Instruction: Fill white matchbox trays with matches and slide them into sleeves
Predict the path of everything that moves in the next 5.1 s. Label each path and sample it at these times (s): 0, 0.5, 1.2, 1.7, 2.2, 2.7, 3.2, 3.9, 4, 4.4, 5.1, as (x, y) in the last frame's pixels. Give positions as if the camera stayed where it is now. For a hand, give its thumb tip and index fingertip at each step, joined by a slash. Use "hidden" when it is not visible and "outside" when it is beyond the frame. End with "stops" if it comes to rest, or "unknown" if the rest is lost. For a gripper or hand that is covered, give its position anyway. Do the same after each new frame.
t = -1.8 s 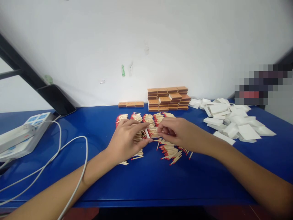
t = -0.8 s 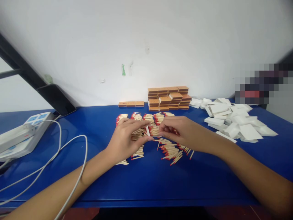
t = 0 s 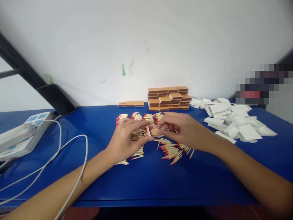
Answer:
white matchbox tray: (154, 131) (155, 131) (155, 131) (156, 133) (157, 133) (157, 132) (151, 125) (152, 126) (151, 126) (151, 126) (154, 132)
left hand: (154, 139)/(151, 124) (155, 140)/(152, 124) (155, 139)/(152, 124) (155, 141)/(154, 126) (156, 141)/(154, 126) (155, 138)/(153, 124) (150, 131)/(146, 119) (151, 131)/(147, 120) (150, 131)/(147, 119) (150, 132)/(146, 119) (154, 139)/(152, 125)
right hand: (159, 131)/(160, 131) (159, 131)/(161, 132) (157, 132)/(161, 133) (157, 134)/(161, 136) (159, 131)/(163, 134) (161, 126)/(163, 128) (170, 140)/(169, 143) (168, 138)/(170, 139) (167, 138)/(170, 139) (170, 138)/(174, 141) (159, 133)/(164, 137)

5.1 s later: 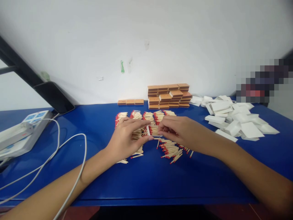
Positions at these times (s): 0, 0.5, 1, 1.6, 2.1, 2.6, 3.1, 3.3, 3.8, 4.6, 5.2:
white matchbox tray: (154, 131) (149, 123) (149, 124) (149, 125) (149, 125) (150, 126) (152, 128) (155, 131) (152, 127) (150, 125) (150, 125)
pinch of red-tipped matches: hidden hidden hidden hidden hidden (167, 136) (162, 127) (157, 131) hidden hidden hidden
left hand: (154, 138)/(152, 124) (148, 129)/(145, 117) (148, 130)/(145, 118) (149, 131)/(145, 118) (149, 131)/(146, 118) (149, 131)/(147, 119) (151, 135)/(149, 122) (154, 139)/(152, 124) (151, 133)/(149, 121) stops
right hand: (159, 132)/(164, 135) (165, 127)/(167, 130) (168, 135)/(171, 137) (167, 131)/(173, 133) (169, 134)/(168, 137) (172, 138)/(175, 139) (164, 128)/(169, 130) (160, 134)/(164, 135) (166, 127)/(169, 130) (170, 135)/(173, 137) (169, 135)/(171, 138)

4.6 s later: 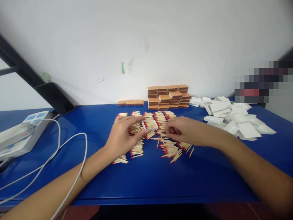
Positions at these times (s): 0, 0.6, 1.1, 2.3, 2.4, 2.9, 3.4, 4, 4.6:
white matchbox tray: (150, 125) (150, 125) (150, 126) (155, 131) (153, 128) (150, 126) (150, 126) (154, 131) (155, 132)
left hand: (150, 131)/(147, 120) (149, 132)/(147, 120) (150, 132)/(148, 120) (155, 138)/(153, 125) (152, 135)/(150, 122) (150, 131)/(146, 119) (149, 131)/(147, 120) (154, 138)/(152, 124) (155, 139)/(154, 125)
right hand: (169, 135)/(172, 137) (168, 135)/(170, 137) (171, 136)/(173, 139) (161, 127)/(161, 131) (164, 125)/(163, 128) (169, 134)/(170, 136) (168, 133)/(174, 136) (161, 129)/(164, 132) (159, 129)/(161, 132)

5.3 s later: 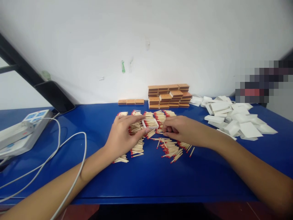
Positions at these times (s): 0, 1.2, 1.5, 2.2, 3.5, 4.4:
white matchbox tray: (150, 123) (153, 128) (148, 122) (150, 123) (155, 131) (156, 132)
left hand: (150, 129)/(146, 118) (153, 135)/(151, 122) (148, 128)/(144, 117) (149, 129)/(146, 118) (155, 139)/(154, 124) (156, 139)/(155, 124)
right hand: (164, 133)/(167, 136) (161, 127)/(162, 130) (166, 130)/(167, 133) (165, 130)/(164, 133) (159, 127)/(161, 130) (158, 128)/(157, 129)

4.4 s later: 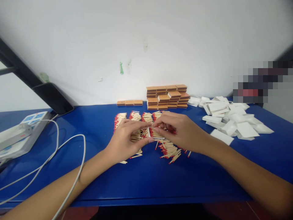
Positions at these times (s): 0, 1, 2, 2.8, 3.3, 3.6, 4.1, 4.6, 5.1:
white matchbox tray: (155, 133) (167, 107) (179, 93) (157, 110) (156, 115) (156, 113) (156, 116) (156, 117) (157, 119)
orange matchbox sleeve: (152, 100) (152, 100) (159, 92) (141, 110) (142, 113) (141, 116) (141, 119) (143, 120) (144, 122)
left hand: (154, 140)/(153, 125) (149, 108)/(148, 100) (157, 95)/(160, 92) (134, 115)/(140, 104) (135, 118)/(140, 107) (143, 124)/(141, 105) (146, 127)/(146, 111) (149, 129)/(148, 114) (150, 129)/(148, 114)
right hand: (156, 129)/(155, 130) (171, 113)/(172, 108) (182, 99)/(184, 98) (158, 118)/(164, 112) (156, 124)/(163, 117) (158, 120)/(159, 111) (158, 123)/(156, 113) (158, 123)/(153, 113) (157, 125)/(156, 119)

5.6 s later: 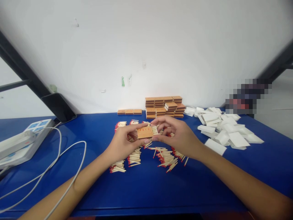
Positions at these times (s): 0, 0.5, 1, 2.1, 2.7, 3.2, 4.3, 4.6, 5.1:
white matchbox tray: (155, 130) (151, 126) (153, 128) (151, 125) hidden hidden hidden hidden hidden
orange matchbox sleeve: (145, 133) (143, 129) (145, 130) (143, 128) (126, 111) (114, 112) stops
left hand: (150, 140)/(148, 125) (150, 136)/(145, 123) (151, 139)/(146, 126) (149, 134)/(145, 123) (126, 115)/(126, 110) (114, 115)/(113, 110) (129, 128)/(132, 126) stops
right hand: (152, 137)/(152, 125) (153, 133)/(150, 118) (152, 133)/(150, 120) (149, 136)/(148, 118) (158, 124)/(155, 111) (157, 126)/(152, 120) (183, 102)/(188, 101) (203, 114)/(208, 114) (207, 112)/(215, 114)

